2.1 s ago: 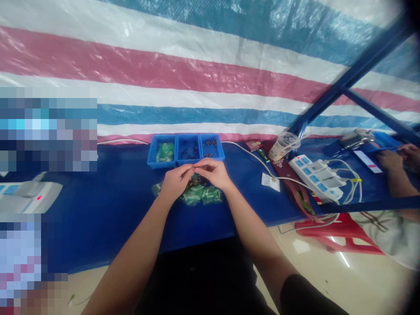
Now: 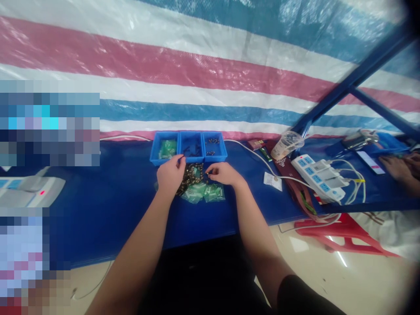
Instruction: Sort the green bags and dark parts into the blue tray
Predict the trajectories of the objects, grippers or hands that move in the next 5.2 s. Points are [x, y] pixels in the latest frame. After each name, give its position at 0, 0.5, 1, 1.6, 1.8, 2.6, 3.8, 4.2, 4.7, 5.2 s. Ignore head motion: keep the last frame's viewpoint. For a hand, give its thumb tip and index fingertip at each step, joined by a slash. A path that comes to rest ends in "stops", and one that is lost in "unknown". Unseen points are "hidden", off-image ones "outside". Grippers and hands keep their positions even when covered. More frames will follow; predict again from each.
small dark part: [207, 172] [199, 166] [199, 164] [196, 165] [196, 165] [197, 164] [198, 162] [197, 164] [198, 165] [200, 166]
left hand: [184, 160]/[183, 157] [199, 170]/[198, 163] [196, 168]/[197, 164] [193, 167]/[195, 164] [192, 167]/[195, 165] [193, 166]/[195, 165] [194, 167]/[195, 163] [193, 166]/[196, 163] [194, 168]/[196, 165] [195, 170]/[199, 166]
right hand: [211, 177]/[207, 175] [202, 166]/[204, 164] [199, 166]/[203, 164] [198, 170]/[197, 163] [198, 170]/[197, 164] [199, 168]/[198, 163] [199, 167]/[198, 162] [200, 167]/[198, 161] [199, 170]/[198, 165] [202, 171]/[200, 166]

